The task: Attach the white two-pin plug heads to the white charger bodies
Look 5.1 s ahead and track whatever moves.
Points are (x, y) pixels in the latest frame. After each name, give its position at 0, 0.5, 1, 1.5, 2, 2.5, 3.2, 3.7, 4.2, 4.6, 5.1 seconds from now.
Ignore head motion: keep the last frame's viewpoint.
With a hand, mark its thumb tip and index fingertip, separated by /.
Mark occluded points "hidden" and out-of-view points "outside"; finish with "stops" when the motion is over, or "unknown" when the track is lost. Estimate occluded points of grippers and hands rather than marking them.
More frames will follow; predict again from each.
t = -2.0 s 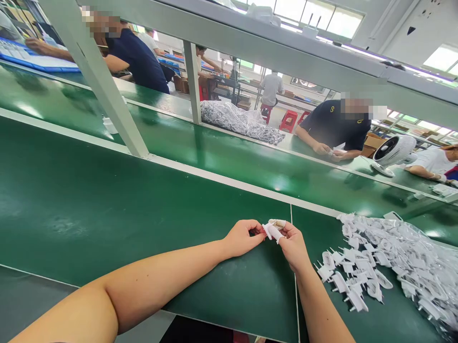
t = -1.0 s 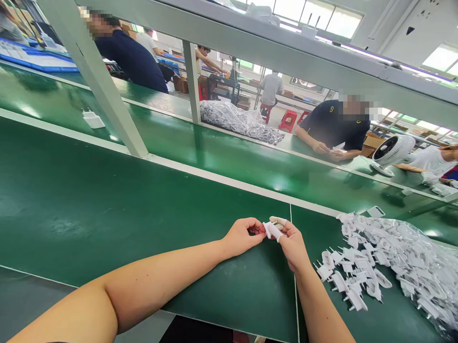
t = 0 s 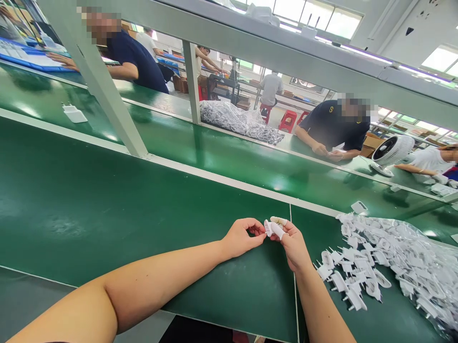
white two-pin plug head: (270, 228) (272, 230) (270, 228) (270, 228) (270, 228) (270, 228) (267, 229) (292, 214) (300, 215) (285, 217) (257, 237)
white charger body: (359, 207) (359, 207) (359, 207) (359, 207) (359, 207) (359, 207) (359, 207) (359, 207) (302, 186) (315, 236) (253, 232)
left hand: (266, 236)/(265, 235) (266, 239)/(267, 240) (263, 232)/(264, 233) (265, 231)/(263, 233) (263, 232)/(263, 232) (262, 231)/(263, 232) (262, 233)/(261, 233) (268, 213)/(260, 208) (293, 186)/(286, 182) (265, 233)/(266, 221) (257, 245)/(256, 240)
right hand: (270, 226)/(270, 219) (268, 229)/(268, 225) (266, 231)/(266, 224) (267, 230)/(267, 225) (266, 230)/(267, 225) (266, 230)/(267, 224) (264, 232)/(267, 227) (290, 213)/(292, 213) (301, 214)/(302, 215) (286, 217)/(288, 213) (267, 239)/(257, 230)

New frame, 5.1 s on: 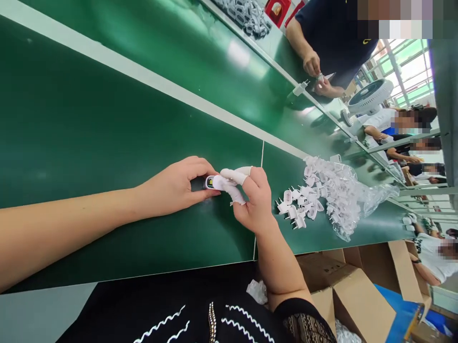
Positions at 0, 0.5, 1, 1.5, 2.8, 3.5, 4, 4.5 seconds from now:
white two-pin plug head: (219, 182) (193, 176) (191, 178) (199, 183) (211, 190) hidden (195, 187) (206, 161)
white charger body: (213, 183) (203, 181) (197, 181) (199, 183) (208, 196) (202, 215) (204, 207) (218, 176)
left hand: (218, 190)/(217, 182) (216, 190)/(219, 186) (216, 190)/(217, 187) (219, 190)/(216, 185) (221, 189)/(218, 183) (208, 204)/(221, 193) (215, 206)/(214, 202) (212, 172)/(206, 158)
right hand: (233, 184)/(220, 174) (227, 184)/(217, 174) (227, 181)/(215, 178) (231, 181)/(222, 189) (214, 179)/(218, 164) (214, 207)/(226, 179) (208, 211)/(227, 197) (224, 176)/(238, 161)

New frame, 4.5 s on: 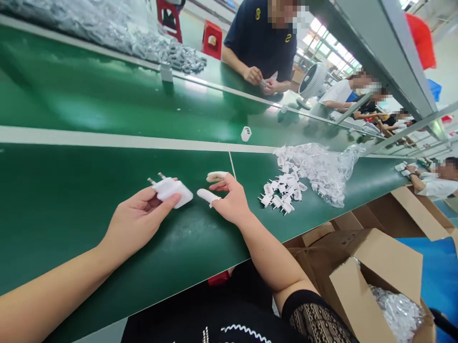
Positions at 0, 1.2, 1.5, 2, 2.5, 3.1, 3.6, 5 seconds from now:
white two-pin plug head: (164, 187) (104, 95) stops
white charger body: (177, 194) (115, 106) stops
white two-pin plug head: hidden (221, 185) (229, 176) (225, 174) (206, 191) (187, 201) stops
white charger body: (246, 133) (246, 133) (225, 125) (197, 199) (191, 200) (184, 202) (184, 203) (185, 197)
left hand: (183, 194)/(178, 185) (214, 136)/(194, 116) (222, 132)/(216, 127) (198, 209)/(199, 183) (206, 208)/(202, 198) (199, 207)/(202, 201) (201, 206)/(202, 200) (193, 203)/(196, 194)
right hand: (197, 193)/(207, 177) (219, 184)/(221, 168) (227, 175)/(229, 171) (225, 164)/(216, 169) (203, 190)/(207, 168) (195, 198)/(191, 193) (197, 197)/(193, 195) (185, 214)/(191, 184)

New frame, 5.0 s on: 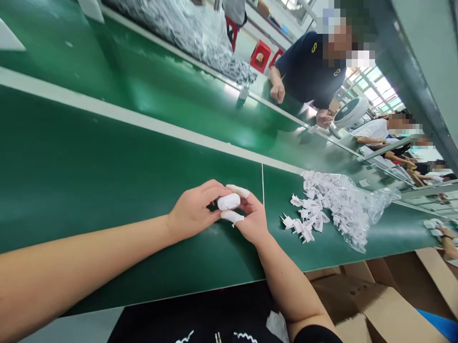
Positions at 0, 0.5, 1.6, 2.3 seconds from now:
white two-pin plug head: (227, 205) (218, 213) (219, 136) (159, 82)
white charger body: (229, 201) (225, 208) (224, 135) (163, 93)
left hand: (227, 207)/(231, 199) (235, 193)/(220, 198) (225, 141)/(222, 137) (185, 108)/(152, 77)
right hand: (218, 216)/(227, 187) (226, 213)/(226, 197) (238, 189)/(245, 176) (236, 185)/(239, 178)

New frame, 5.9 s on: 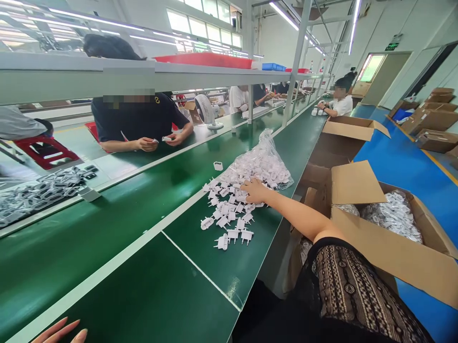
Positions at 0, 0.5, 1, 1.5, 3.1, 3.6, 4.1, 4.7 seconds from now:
white charger body: (218, 166) (218, 166) (218, 166) (218, 166) (143, 284) (148, 294) (165, 293) (180, 284)
white two-pin plug head: hidden hidden hidden hidden hidden hidden (202, 229) (136, 284)

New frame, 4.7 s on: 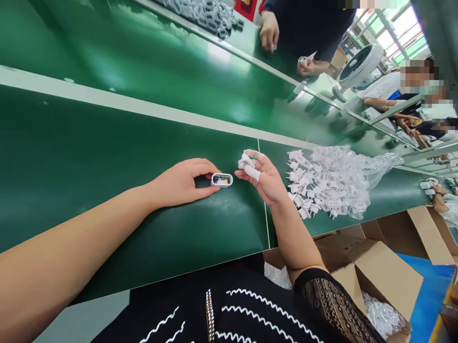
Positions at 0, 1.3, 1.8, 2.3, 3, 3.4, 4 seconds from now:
white charger body: (222, 180) (219, 177) (208, 184) (204, 183) (199, 187) (199, 189) hidden
white two-pin plug head: (245, 163) (240, 174) (221, 185) stops
left hand: (221, 188)/(222, 180) (225, 194)/(229, 182) (227, 194)/(227, 193) (225, 194)/(225, 194) (225, 194)/(227, 193) (225, 194)/(227, 194) (221, 184)/(232, 174)
right hand: (242, 167)/(246, 154) (237, 174)/(243, 161) (224, 187)/(225, 184) (220, 187)/(223, 184) (221, 185)/(223, 185) (223, 185)/(223, 184) (223, 199)/(230, 160)

